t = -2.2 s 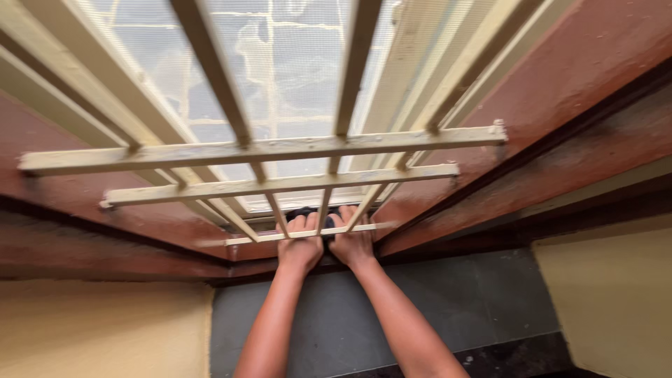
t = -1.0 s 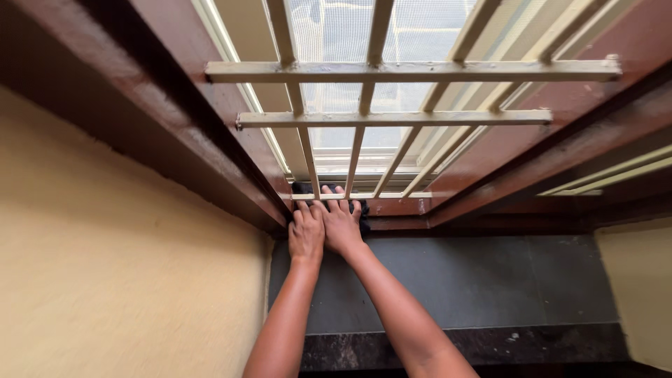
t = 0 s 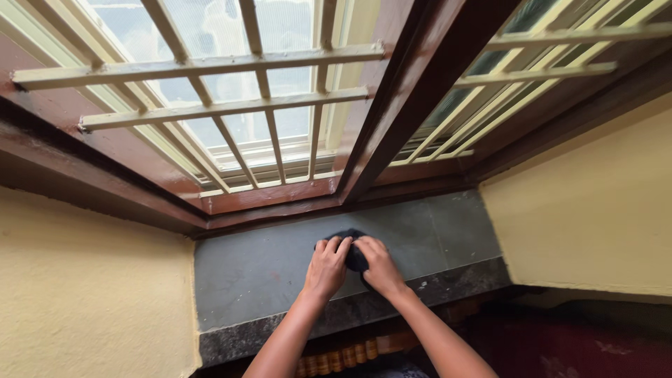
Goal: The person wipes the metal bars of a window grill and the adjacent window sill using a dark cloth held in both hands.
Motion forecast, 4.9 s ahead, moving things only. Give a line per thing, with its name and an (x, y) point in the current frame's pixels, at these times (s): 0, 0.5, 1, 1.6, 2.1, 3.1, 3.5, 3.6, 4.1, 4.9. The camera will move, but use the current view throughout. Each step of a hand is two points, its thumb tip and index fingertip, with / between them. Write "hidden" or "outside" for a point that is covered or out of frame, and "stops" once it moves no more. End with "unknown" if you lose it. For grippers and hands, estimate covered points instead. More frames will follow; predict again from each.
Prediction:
dark cloth: (352, 249) (378, 162) (358, 214) (282, 65) (82, 109) outside outside outside outside hidden
left hand: (341, 258)/(350, 235) (365, 159)/(358, 132) (341, 218)/(346, 199) (226, 117)/(230, 32) (40, 151)/outside (23, 48)/outside unknown
right hand: (368, 262)/(354, 238) (362, 175)/(380, 152) (370, 231)/(355, 201) (321, 119)/(300, 43) (148, 155)/(80, 131) (195, 65)/outside unknown

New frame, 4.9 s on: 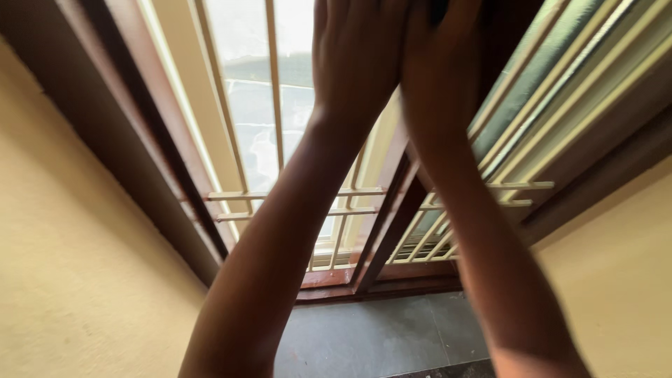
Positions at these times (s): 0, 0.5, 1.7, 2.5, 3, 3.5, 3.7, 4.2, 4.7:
dark cloth: (436, 11) (365, 173) (421, 180) (597, 8) (614, 63) (485, 203) (485, 244) (469, 187) (527, 198)
left hand: (397, 21)/outside (357, 194)/(356, 185) (409, 203)/(401, 182) (545, 76)/outside (590, 110)/(618, 84) (496, 235)/(501, 214) (488, 257)/(495, 217) (467, 210)/(466, 200) (525, 218)/(537, 191)
right hand: (409, 36)/(435, 0) (370, 220)/(371, 189) (417, 213)/(417, 190) (620, 28)/(636, 16) (620, 94)/(635, 75) (500, 231)/(500, 212) (502, 250)/(496, 223) (482, 193)/(482, 170) (529, 221)/(547, 193)

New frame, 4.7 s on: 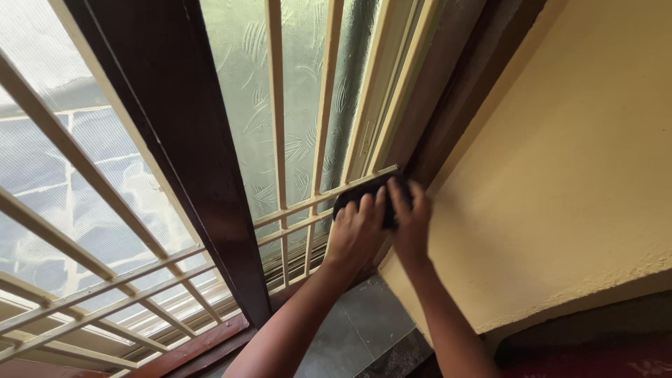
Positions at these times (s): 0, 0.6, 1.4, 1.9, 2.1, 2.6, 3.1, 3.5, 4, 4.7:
dark cloth: (372, 196) (301, 242) (343, 225) (349, 268) (359, 258) (305, 281) (335, 284) (354, 272) (276, 339) outside
left hand: (375, 220)/(376, 189) (309, 262)/(309, 250) (336, 258)/(337, 236) (350, 278)/(354, 261) (352, 273)/(354, 258) (309, 306)/(302, 288) (348, 302)/(343, 292) (351, 289)/(353, 277) (268, 372)/(269, 366) outside
right hand: (383, 217)/(389, 185) (302, 264)/(313, 238) (343, 247)/(342, 224) (375, 276)/(359, 257) (375, 273)/(365, 246) (319, 291)/(303, 271) (350, 283)/(340, 278) (359, 285)/(365, 266) (284, 341)/(283, 323) outside

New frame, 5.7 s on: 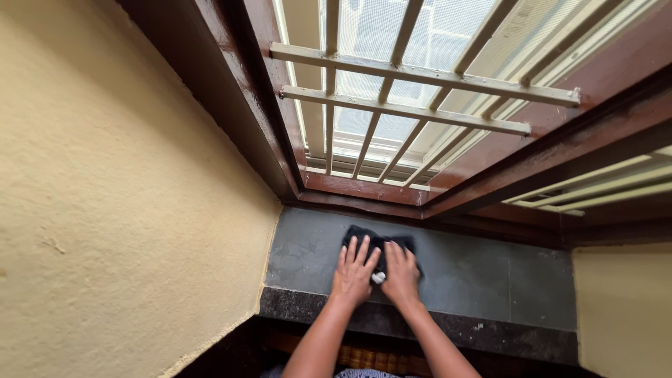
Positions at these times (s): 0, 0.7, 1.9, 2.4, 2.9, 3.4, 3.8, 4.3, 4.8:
dark cloth: (378, 250) (297, 270) hidden (215, 104) (250, 208) hidden (125, 20) (255, 163) (329, 212)
left hand: (363, 282)/(375, 248) (285, 284)/(288, 271) unknown
right hand: (384, 274)/(385, 239) (303, 290)/(294, 272) unknown

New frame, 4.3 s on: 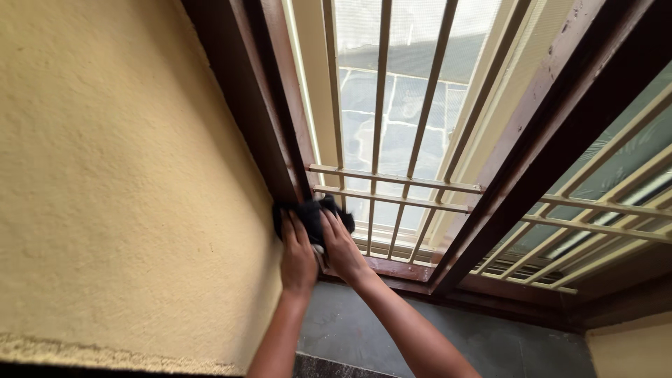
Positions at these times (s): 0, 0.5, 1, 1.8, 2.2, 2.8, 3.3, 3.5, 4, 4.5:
dark cloth: (312, 218) (355, 260) (367, 220) (363, 202) (362, 239) (379, 228) (383, 234) (388, 248) (391, 214) (378, 244)
left hand: (305, 238)/(292, 212) (347, 254)/(341, 231) (352, 224)/(342, 210) (343, 205)/(349, 199) (342, 232)/(347, 236) (376, 228)/(366, 208) (378, 246)/(384, 231) (383, 254)/(385, 235) (402, 224)/(399, 209) (382, 242)/(378, 236)
right hand: (330, 242)/(324, 211) (360, 269)/(370, 240) (351, 245)/(355, 246) (354, 226)/(354, 215) (357, 259)/(358, 244) (372, 263)/(385, 241) (380, 254)/(386, 236) (379, 268)/(390, 251) (386, 234)/(386, 222) (374, 268)/(375, 259)

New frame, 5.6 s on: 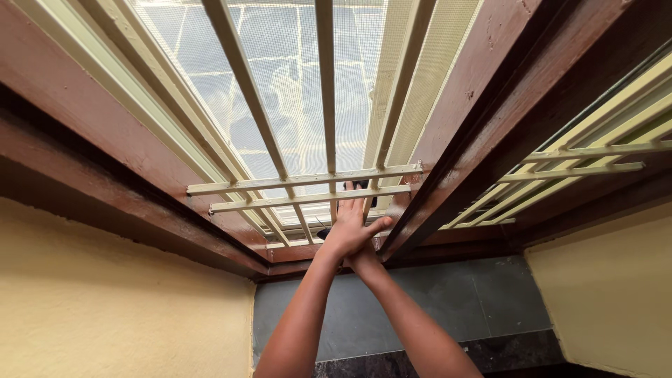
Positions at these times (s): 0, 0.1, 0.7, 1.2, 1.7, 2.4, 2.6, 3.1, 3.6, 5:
dark cloth: (349, 208) (353, 227) (388, 221) (361, 197) (370, 228) (385, 54) outside (315, 78) outside outside
left hand: (383, 220)/(362, 189) (386, 228)/(361, 201) (392, 248)/(384, 217) (397, 223)/(374, 188) (381, 246)/(375, 225) (343, 140)/(275, 23) (323, 94)/(330, 39) (316, 138)/(307, 127) unknown
right hand: (336, 235)/(344, 210) (339, 241)/(344, 222) (369, 259)/(380, 233) (373, 226)/(366, 215) (365, 268)/(370, 252) (338, 191)/(368, 128) (309, 155)/(302, 105) (303, 198)/(306, 175) (445, 194)/(530, 147) (411, 59)/(459, 10)

